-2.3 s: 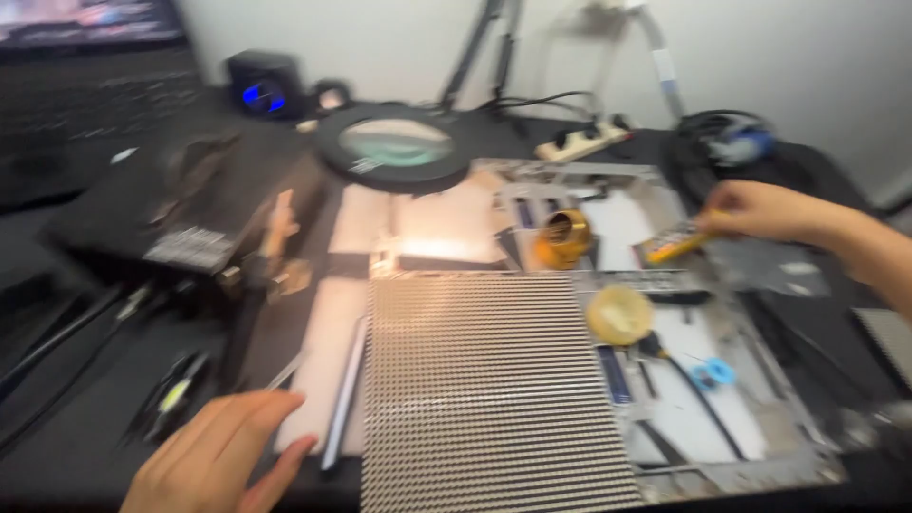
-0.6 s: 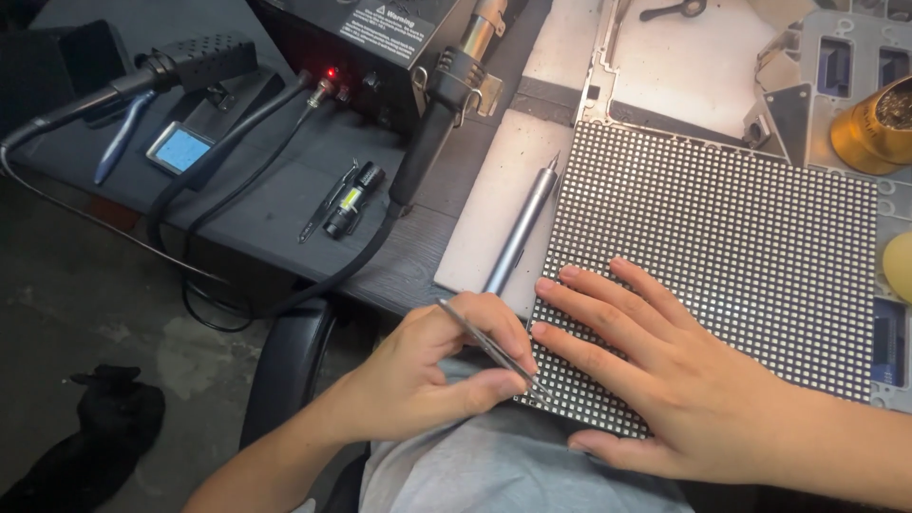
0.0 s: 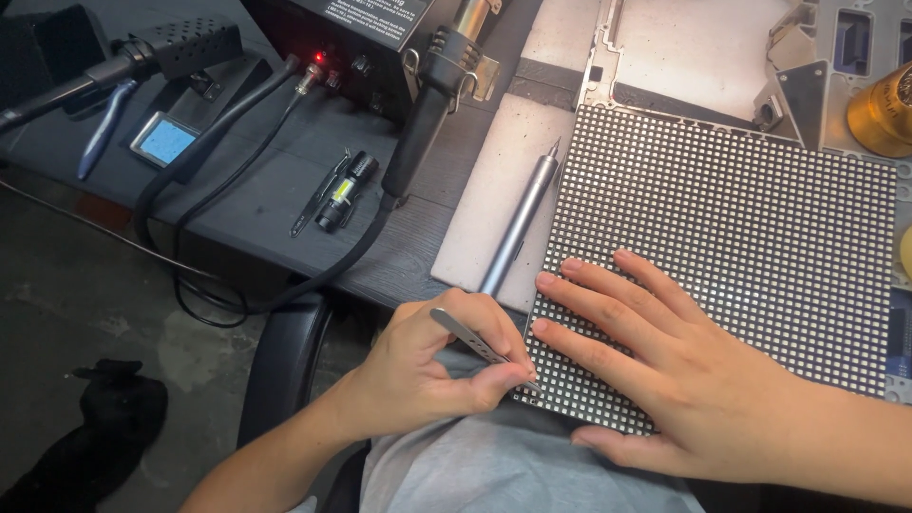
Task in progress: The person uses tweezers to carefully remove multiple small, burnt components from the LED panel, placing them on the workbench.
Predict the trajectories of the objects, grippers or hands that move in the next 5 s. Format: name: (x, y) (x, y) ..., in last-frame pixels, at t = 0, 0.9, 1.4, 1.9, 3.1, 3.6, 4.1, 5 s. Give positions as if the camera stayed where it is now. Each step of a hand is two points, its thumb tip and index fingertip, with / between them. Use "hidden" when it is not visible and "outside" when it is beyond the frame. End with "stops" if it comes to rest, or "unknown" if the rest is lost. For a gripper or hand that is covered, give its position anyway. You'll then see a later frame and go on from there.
metal tweezers: (483, 348) (483, 357) (482, 354) (486, 355) hidden hidden hidden (528, 295)
right hand: (571, 442)/(532, 326) (574, 438)/(534, 323) (574, 441)/(533, 323) (575, 440)/(533, 326) (631, 247)/(594, 198) (572, 180)/(542, 132) (572, 272)/(551, 232) (569, 382)/(539, 311)

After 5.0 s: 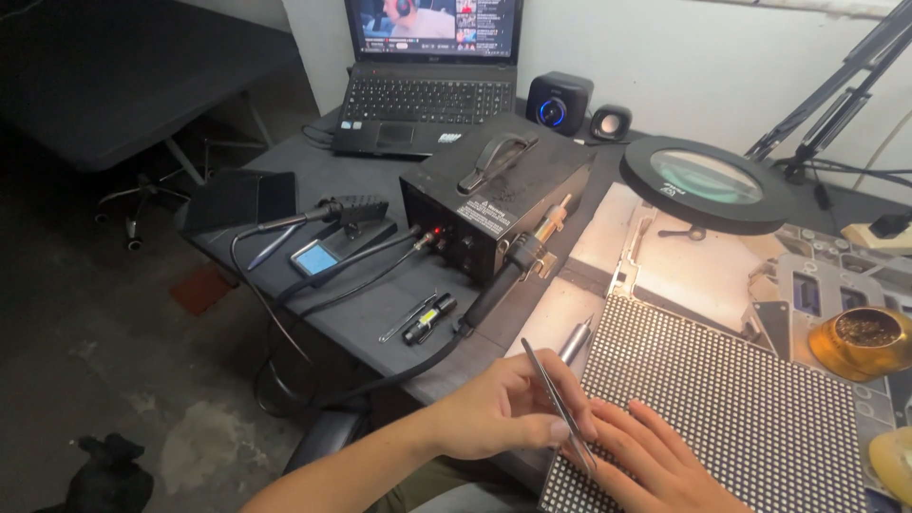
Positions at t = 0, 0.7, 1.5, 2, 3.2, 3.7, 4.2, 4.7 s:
metal tweezers: (559, 403) (545, 390) (571, 392) (578, 395) (580, 405) (567, 420) (564, 428) (562, 428)
left hand: (567, 430)/(576, 411) (558, 411)/(570, 390) (580, 412)/(585, 397) (589, 416)/(593, 402) (594, 429)/(594, 422) (580, 452)/(582, 433) (579, 457)/(578, 441) (583, 456)/(578, 443)
right hand: outside/(561, 441) outside/(571, 426) outside/(579, 436) outside/(583, 444) outside/(591, 414) stops

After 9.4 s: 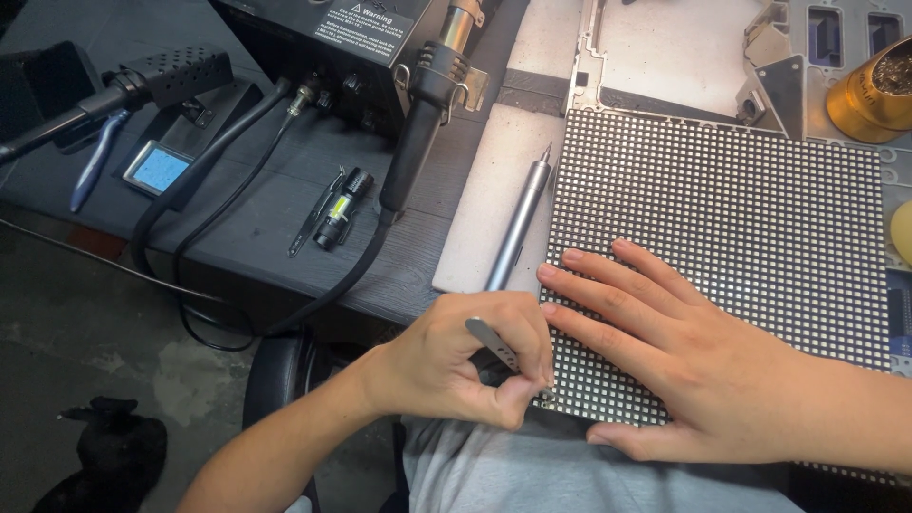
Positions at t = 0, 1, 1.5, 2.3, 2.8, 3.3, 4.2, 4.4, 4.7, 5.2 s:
metal tweezers: (504, 353) (499, 351) (502, 357) (495, 350) (532, 338) (564, 327) (561, 308) (557, 306) stops
left hand: (541, 384)/(531, 374) (537, 384)/(524, 372) (539, 386)/(529, 377) (534, 393)/(526, 388) (556, 355)/(563, 322) (562, 388)/(582, 353) (580, 339)/(587, 330) (578, 334)/(584, 327) (585, 327)/(586, 316) (583, 331)/(587, 326)

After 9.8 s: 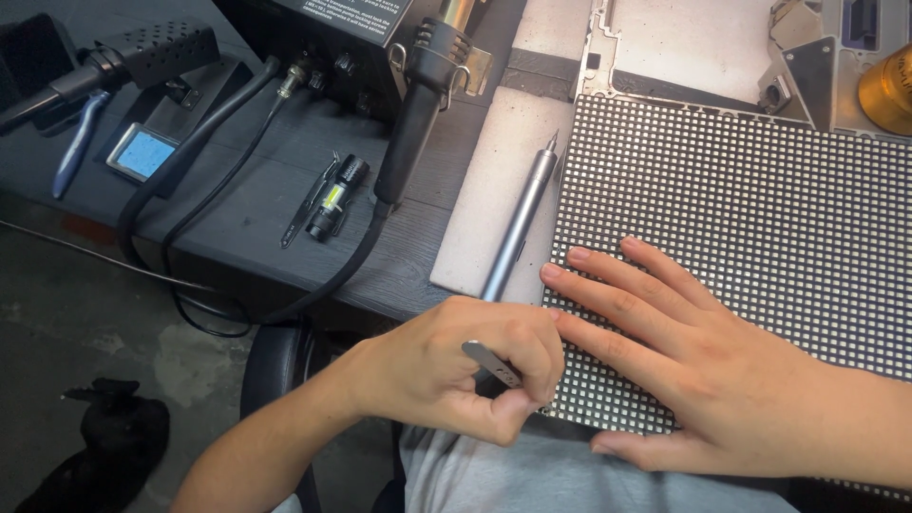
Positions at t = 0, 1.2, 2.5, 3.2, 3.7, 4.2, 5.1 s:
metal tweezers: (502, 370) (501, 369) (494, 372) (487, 372) (479, 376) (484, 375) (513, 358)
left hand: (530, 390)/(532, 395) (528, 391)/(530, 395) (529, 393)/(524, 397) (533, 397)/(516, 398) (532, 399)/(505, 398) (529, 400)/(507, 395) (542, 392)/(577, 361)

